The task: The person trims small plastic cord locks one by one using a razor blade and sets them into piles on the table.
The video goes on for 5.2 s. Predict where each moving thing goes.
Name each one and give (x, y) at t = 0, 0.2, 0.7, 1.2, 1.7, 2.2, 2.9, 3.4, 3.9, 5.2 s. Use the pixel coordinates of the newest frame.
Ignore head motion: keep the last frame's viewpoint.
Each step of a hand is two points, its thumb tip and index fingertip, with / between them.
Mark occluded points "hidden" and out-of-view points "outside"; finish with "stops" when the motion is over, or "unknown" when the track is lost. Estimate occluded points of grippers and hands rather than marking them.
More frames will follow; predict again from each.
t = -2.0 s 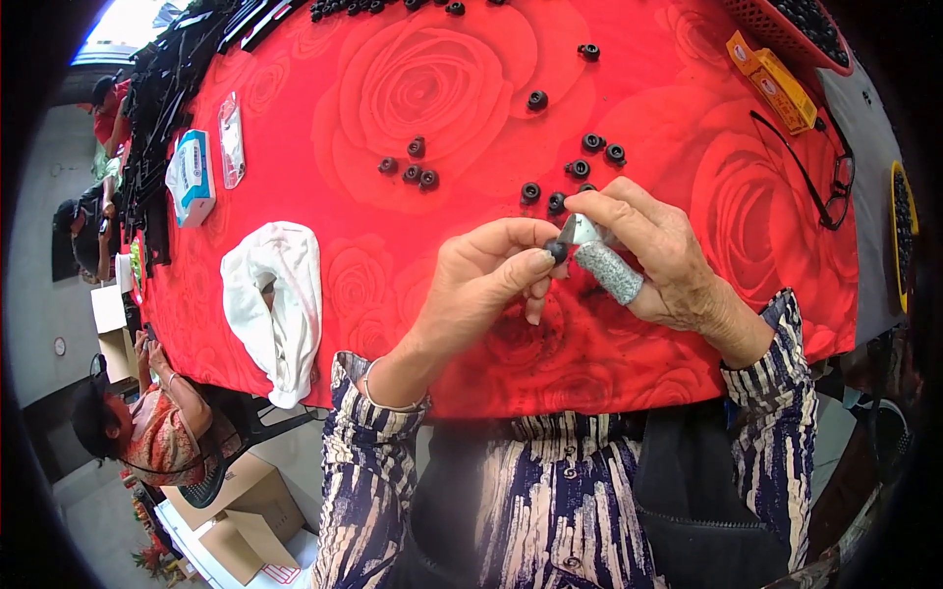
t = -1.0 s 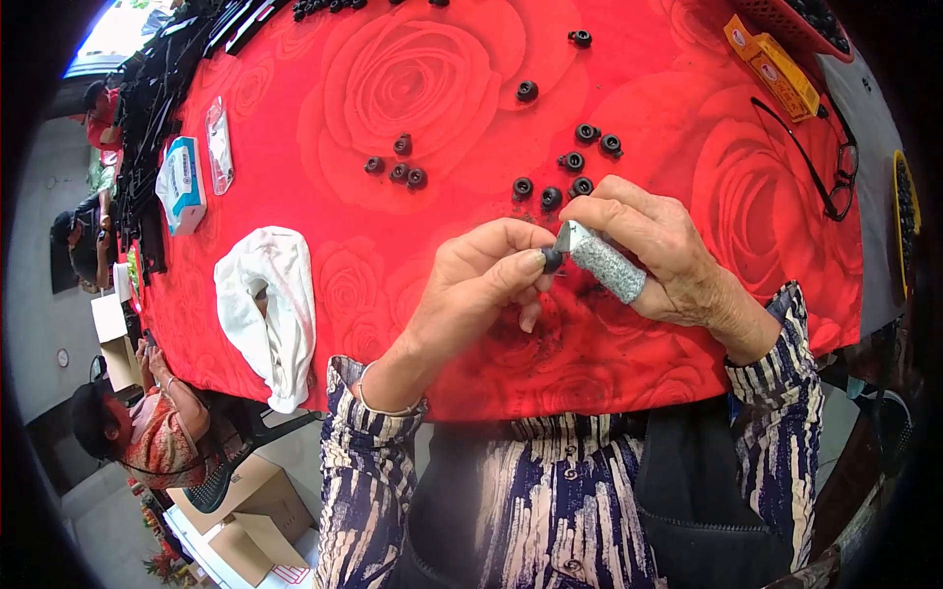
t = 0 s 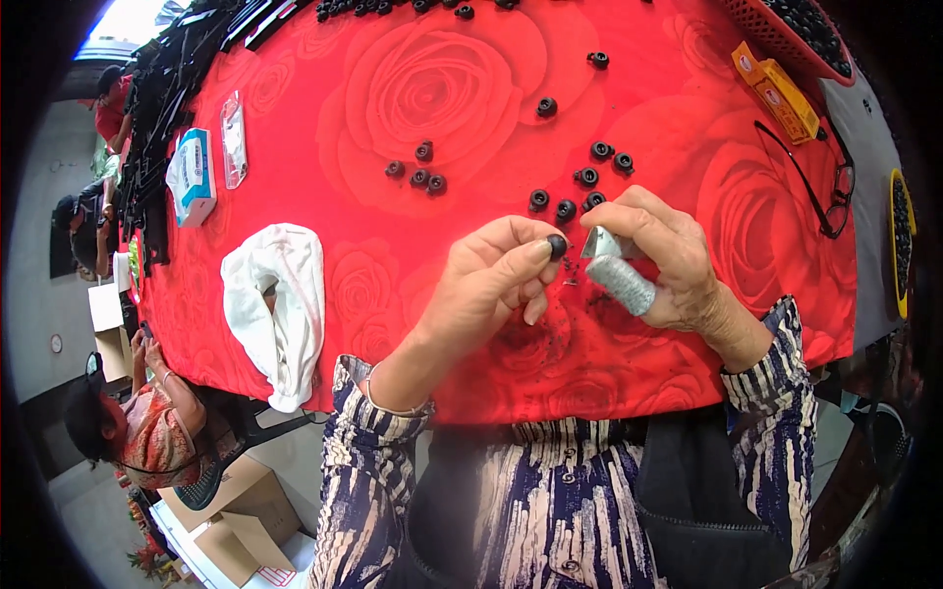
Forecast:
razor blade knife with wrapped handle: (597, 243) (586, 273) (590, 300) (587, 240) (588, 243) (584, 248) (602, 227) (589, 219) (587, 221) (605, 316)
black plastic cord lock: (556, 246) (570, 264) (562, 250) (566, 262) (572, 264) (570, 269) (436, 178) (413, 163) stops
black plastic cord lock: (566, 211) (566, 211) (566, 211) (566, 211) (566, 211) (566, 211) (566, 211) (564, 208) (530, 198) (577, 280)
left hand: (534, 238)/(554, 238) (547, 250)/(567, 252) (544, 249)/(564, 249) (552, 256)/(567, 252) (553, 260)/(569, 255) (553, 261)/(568, 256) (435, 180)/(430, 173) (539, 212)/(538, 190) (526, 206)/(521, 174) (559, 275)/(581, 267)
right hand: (594, 269)/(591, 219) (585, 285)/(577, 238) (593, 292)/(585, 250) (599, 262)/(586, 221) (599, 261)/(588, 228) (600, 270)/(590, 237) (591, 255)/(597, 216) (585, 244)/(593, 206) (584, 245)/(590, 207) (591, 305)/(582, 259)

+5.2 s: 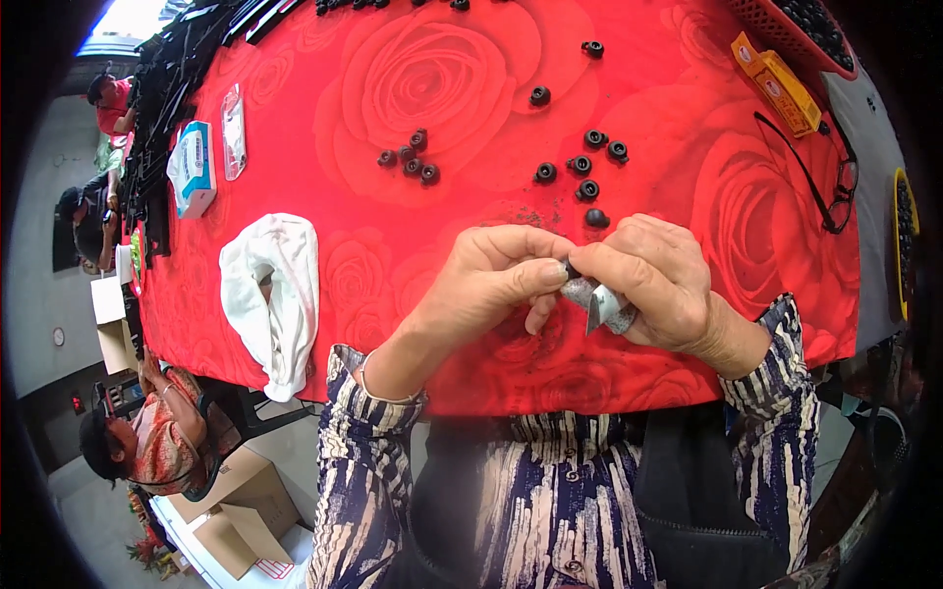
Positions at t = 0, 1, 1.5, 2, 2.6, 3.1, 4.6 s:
razor blade knife with wrapped handle: (600, 306) (577, 223) (576, 225) (575, 229) (578, 235) (567, 294) (629, 249)
black plastic cord lock: (570, 269) (560, 245) (562, 245) (562, 249) (566, 252) (535, 231) (465, 167)
left hand: (553, 265)/(576, 257) (542, 246)/(559, 229) (541, 246)/(562, 230) (543, 248)/(560, 231) (548, 252)/(563, 245) (518, 234)/(548, 228) (468, 180)/(459, 169)
right hand: (587, 296)/(576, 247) (593, 245)/(581, 203) (590, 246)/(579, 208) (590, 252)/(581, 216) (590, 258)/(585, 226) (585, 306)/(575, 275) (586, 230)/(611, 220)

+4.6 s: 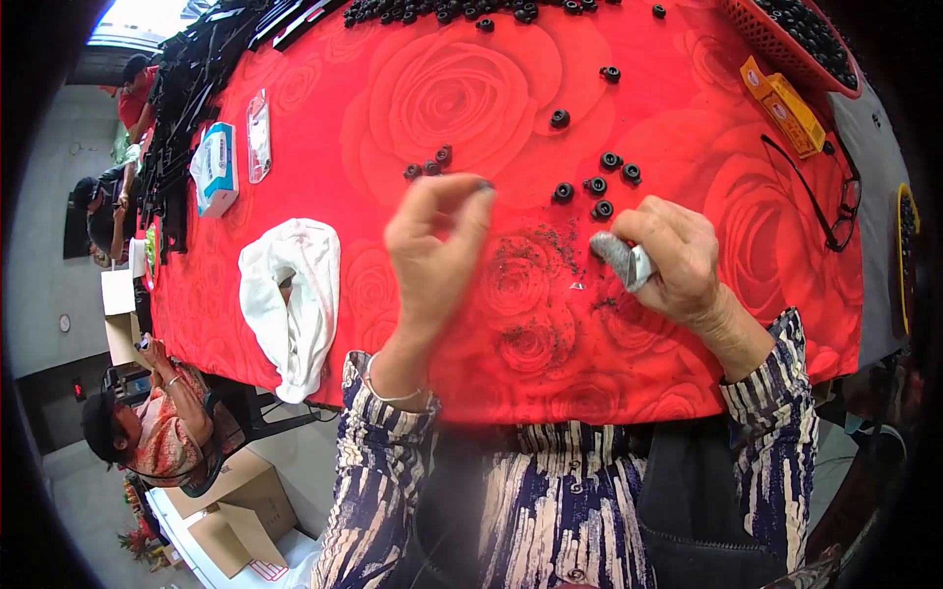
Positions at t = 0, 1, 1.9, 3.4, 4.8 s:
razor blade knife with wrapped handle: (637, 267) (634, 247) (628, 316) (594, 245) (615, 322)
black plastic cord lock: (483, 186) (462, 152) stops
black plastic cord lock: (563, 193) (558, 212) (587, 274) (580, 264) (587, 271)
left hand: (486, 197)/(477, 187) (548, 221)/(552, 198) (569, 272)/(592, 263) (560, 261)/(577, 248) (563, 264)/(588, 260)
right hand: (596, 249)/(620, 239) (606, 250)/(607, 219) (599, 301)/(592, 249) (609, 270)/(595, 229) (609, 301)/(597, 259)

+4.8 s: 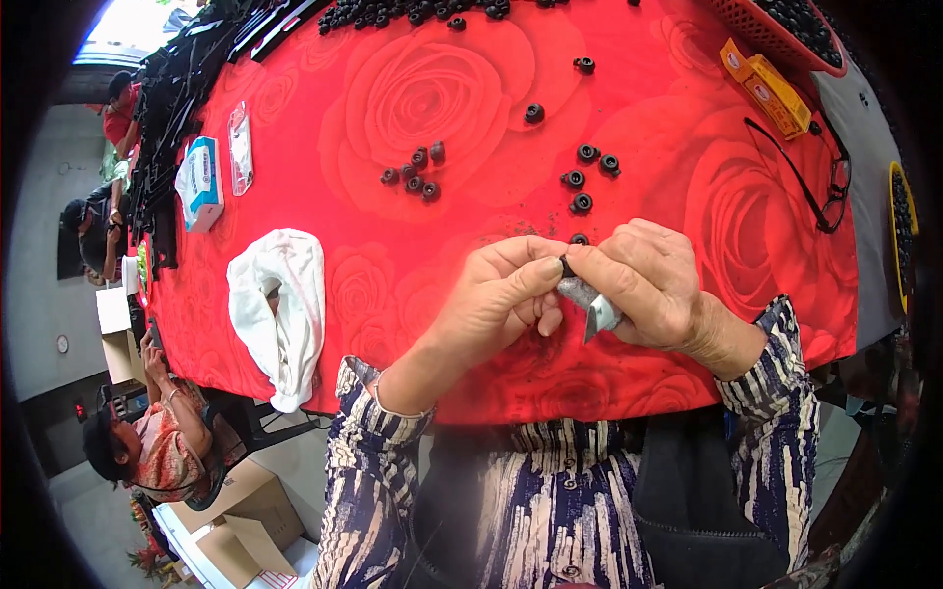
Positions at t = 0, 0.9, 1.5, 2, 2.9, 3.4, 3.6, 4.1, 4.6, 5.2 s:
razor blade knife with wrapped handle: (598, 317) (576, 253) (582, 297) (591, 290) (618, 300) (612, 320) (611, 323) (582, 239) (575, 245) (576, 251)
black plastic cord lock: (566, 267) (400, 185) stops
black plastic cord lock: (579, 240) (573, 239) (569, 275) (567, 282) (574, 293) (565, 277) (564, 277) (555, 261) (560, 266) (565, 271)
left hand: (542, 260)/(569, 255) (406, 180)/(389, 165) (548, 265)/(566, 261) (548, 272)/(565, 273) (553, 287)/(570, 293) (552, 273)/(571, 268) (551, 275)/(570, 270) (539, 262)/(559, 250) (544, 268)/(562, 253) (547, 270)/(566, 259)
right hand: (592, 295)/(575, 254) (579, 261)/(586, 235) (565, 295)/(560, 248) (573, 295)/(562, 264) (572, 315)/(564, 279) (579, 303)/(573, 261) (586, 304)/(573, 262) (587, 269)/(575, 216) (588, 269)/(574, 231) (591, 275)/(576, 239)

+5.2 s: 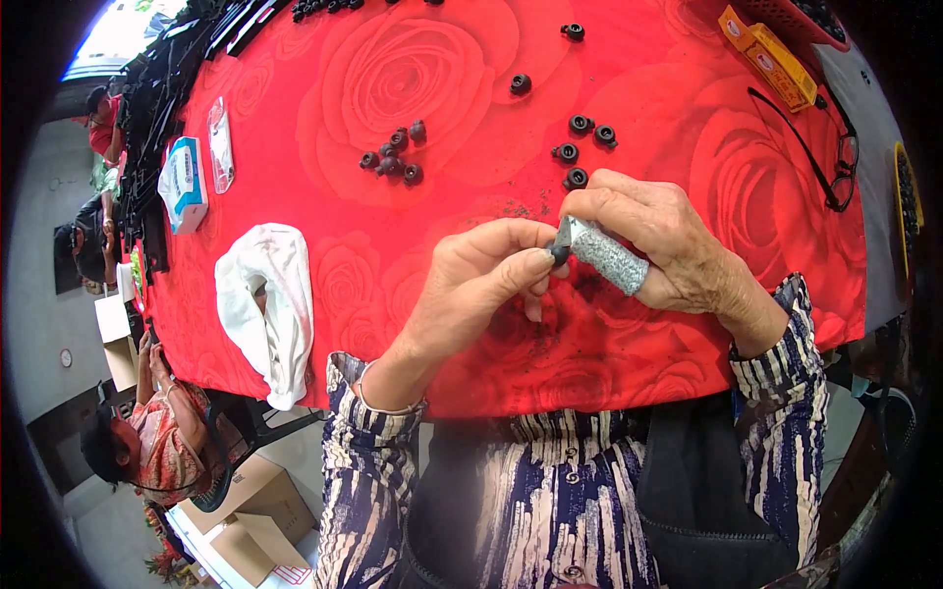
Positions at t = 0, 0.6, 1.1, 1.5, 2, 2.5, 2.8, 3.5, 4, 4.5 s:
razor blade knife with wrapped handle: (570, 231) (585, 254) (604, 301) (596, 178) (587, 217) (582, 299) (596, 311) (571, 210) (566, 221) (565, 229)
black plastic cord lock: (558, 253) (528, 222) (563, 256) (470, 188) (413, 214) (366, 238) stops
black plastic cord lock: (576, 178) (576, 178) (576, 178) (576, 178) (572, 202) (557, 263) (555, 256) (545, 242) (549, 246) hidden
left hand: (540, 253)/(560, 240) (501, 220)/(535, 214) (543, 248)/(568, 254) (468, 195)/(469, 187) (456, 187)/(450, 175) (536, 257)/(555, 252) (540, 253)/(561, 244) (525, 240)/(549, 228) (527, 243)/(552, 230) unknown
right hand: (588, 256)/(570, 218) (583, 287)/(568, 242) (578, 285)/(566, 240) (579, 194)/(595, 158) (577, 221)/(587, 188) (568, 273)/(557, 237) (583, 281)/(566, 243) (580, 237)/(571, 196) (580, 244)/(569, 205) (581, 251)/(570, 215)

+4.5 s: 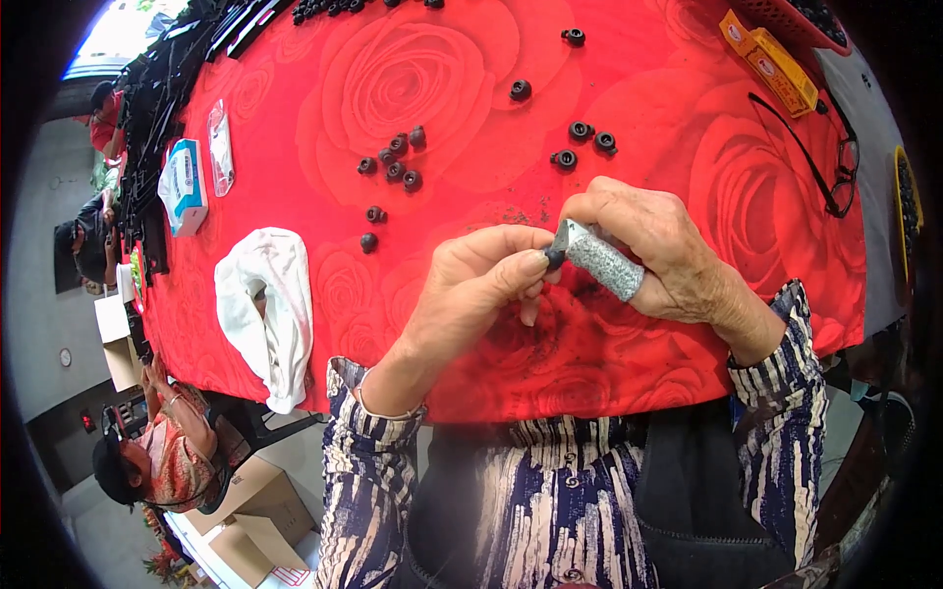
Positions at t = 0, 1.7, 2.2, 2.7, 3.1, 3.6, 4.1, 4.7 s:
razor blade knife with wrapped handle: (567, 236) (575, 187) (591, 294) (595, 306) (614, 289) (622, 302) (618, 313) (615, 333)
black plastic cord lock: hidden (442, 188) (440, 211) stops
black plastic cord lock: (564, 159) (559, 161) (553, 253) (561, 275) (557, 284) (568, 288) (559, 267) (563, 259)
right hand: (583, 257)/(573, 221) (577, 182)/(573, 143) (564, 267)/(557, 231) (560, 302)/(553, 257) (567, 307)/(559, 271) (568, 311)/(554, 273) (574, 292)/(560, 249) (603, 298)/(580, 254)

